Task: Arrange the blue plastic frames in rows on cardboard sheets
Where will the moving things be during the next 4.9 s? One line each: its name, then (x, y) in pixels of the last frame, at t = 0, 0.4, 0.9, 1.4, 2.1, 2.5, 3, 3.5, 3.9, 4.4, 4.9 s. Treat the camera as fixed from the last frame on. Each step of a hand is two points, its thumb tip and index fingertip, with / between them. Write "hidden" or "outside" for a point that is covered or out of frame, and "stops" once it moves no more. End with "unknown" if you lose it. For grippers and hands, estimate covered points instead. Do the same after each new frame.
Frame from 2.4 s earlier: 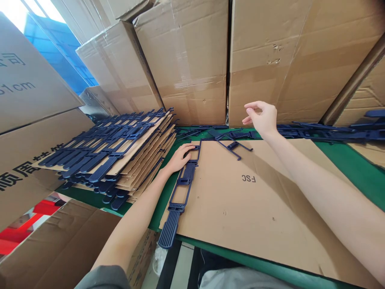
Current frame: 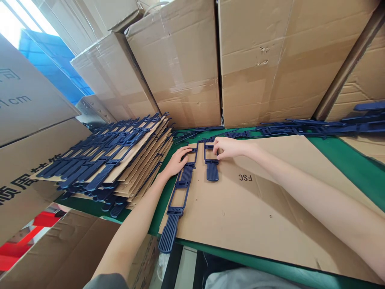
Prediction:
blue plastic frame: (242, 134) (242, 134) (242, 134) (240, 134) (240, 134) (240, 134) (242, 132) (222, 124) (207, 135) (205, 139) (201, 139)
left hand: (188, 156)/(194, 151) (188, 156)/(194, 150) (188, 152)/(192, 147) (186, 151)/(189, 147) (186, 153)/(190, 148) (187, 153)/(191, 149) (187, 153)/(191, 151) (184, 148)/(188, 145) (181, 144)/(190, 151) (184, 146)/(193, 161) (182, 146)/(193, 156)
right hand: (218, 159)/(215, 158) (218, 161)/(216, 162) (217, 162)/(213, 161) (234, 139)/(232, 134) (241, 137)/(241, 135) (240, 136)/(237, 137) (239, 127)/(239, 130) (226, 102)/(232, 112) (217, 103)/(222, 117) (215, 110)/(221, 120) (217, 122)/(220, 128)

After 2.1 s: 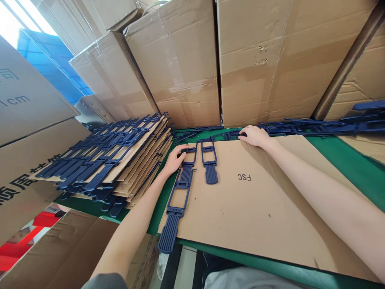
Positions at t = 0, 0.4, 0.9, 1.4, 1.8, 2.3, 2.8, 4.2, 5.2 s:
blue plastic frame: (239, 134) (239, 134) (241, 132) (221, 124) (206, 135) (204, 138) (200, 139) (222, 140) (212, 202)
left hand: (185, 153)/(189, 148) (186, 153)/(190, 149) (186, 153)/(191, 150) (183, 148)/(187, 145) (180, 144)/(189, 151) (183, 146)/(192, 160) (181, 145)/(192, 155) (198, 161)/(204, 162) (194, 164)/(203, 153)
right hand: (240, 136)/(240, 135) (239, 136)/(237, 137) (238, 127)/(238, 130) (225, 102)/(231, 112) (215, 102)/(221, 117) (214, 110)/(220, 120) (217, 122)/(219, 128) (224, 127)/(220, 122) (210, 182)/(207, 179)

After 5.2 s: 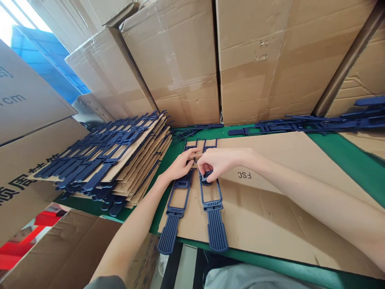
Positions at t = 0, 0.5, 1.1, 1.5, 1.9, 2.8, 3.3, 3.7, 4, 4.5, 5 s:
blue plastic frame: (209, 147) (209, 147) (208, 159) (208, 158) (208, 157) (207, 159) stops
left hand: (194, 162)/(202, 151) (195, 163)/(205, 160) (198, 166)/(204, 166) (199, 165)/(204, 166) (201, 168)/(204, 168) (201, 168)/(203, 152) (195, 165)/(199, 154) (196, 169)/(199, 154) (196, 168)/(199, 154) (198, 168)/(200, 154) (194, 165)/(196, 151)
right hand: (210, 180)/(207, 177) (210, 168)/(208, 173) (214, 161)/(209, 169) (218, 160)/(209, 167) (222, 154)/(210, 163) (220, 157)/(210, 165) (214, 163)/(208, 165) (208, 171)/(206, 167) (207, 170)/(204, 168) (208, 159)/(205, 159) (208, 179)/(199, 168)

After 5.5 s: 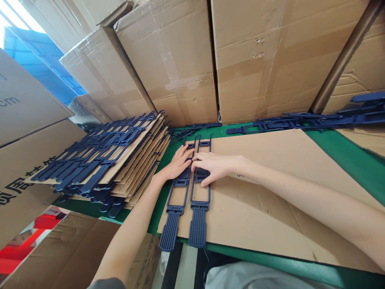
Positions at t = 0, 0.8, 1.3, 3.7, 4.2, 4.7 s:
left hand: (191, 160)/(194, 150) (189, 159)/(192, 149) (191, 161)/(194, 149) (179, 162)/(179, 160) (180, 161)/(180, 159) (179, 159)/(181, 155)
right hand: (202, 186)/(194, 173) (200, 186)/(192, 168) (194, 187)/(192, 158) unknown

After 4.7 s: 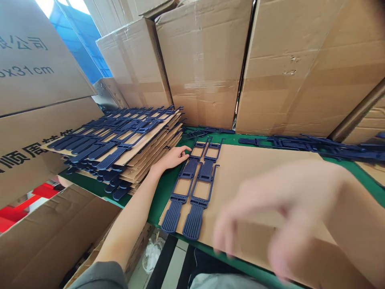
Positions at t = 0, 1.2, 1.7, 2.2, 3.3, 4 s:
blue plastic frame: (259, 142) (271, 132) (241, 146) (248, 170) (255, 161) (236, 160)
left hand: (190, 156)/(191, 152) (193, 155)/(199, 150) (194, 155)/(201, 152) (194, 155)/(201, 154) (195, 155)/(200, 157) (197, 156)/(202, 151)
right hand: (271, 268)/(224, 241) (265, 129)/(264, 126) (241, 149)/(237, 151) (263, 155)/(270, 153) (258, 154)/(254, 152) (235, 161)/(233, 161)

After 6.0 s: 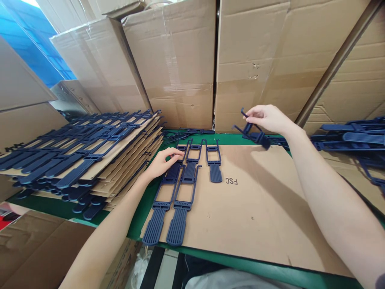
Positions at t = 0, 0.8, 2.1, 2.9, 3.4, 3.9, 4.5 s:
blue plastic frame: hidden (216, 160) (235, 160) (231, 171) (228, 176) (222, 201) (216, 209)
left hand: (181, 156)/(184, 156) (218, 152)/(217, 130) (214, 182)/(222, 171) (217, 150)/(220, 129) (214, 148)/(221, 123) (211, 157)/(213, 160) (202, 171)/(206, 171)

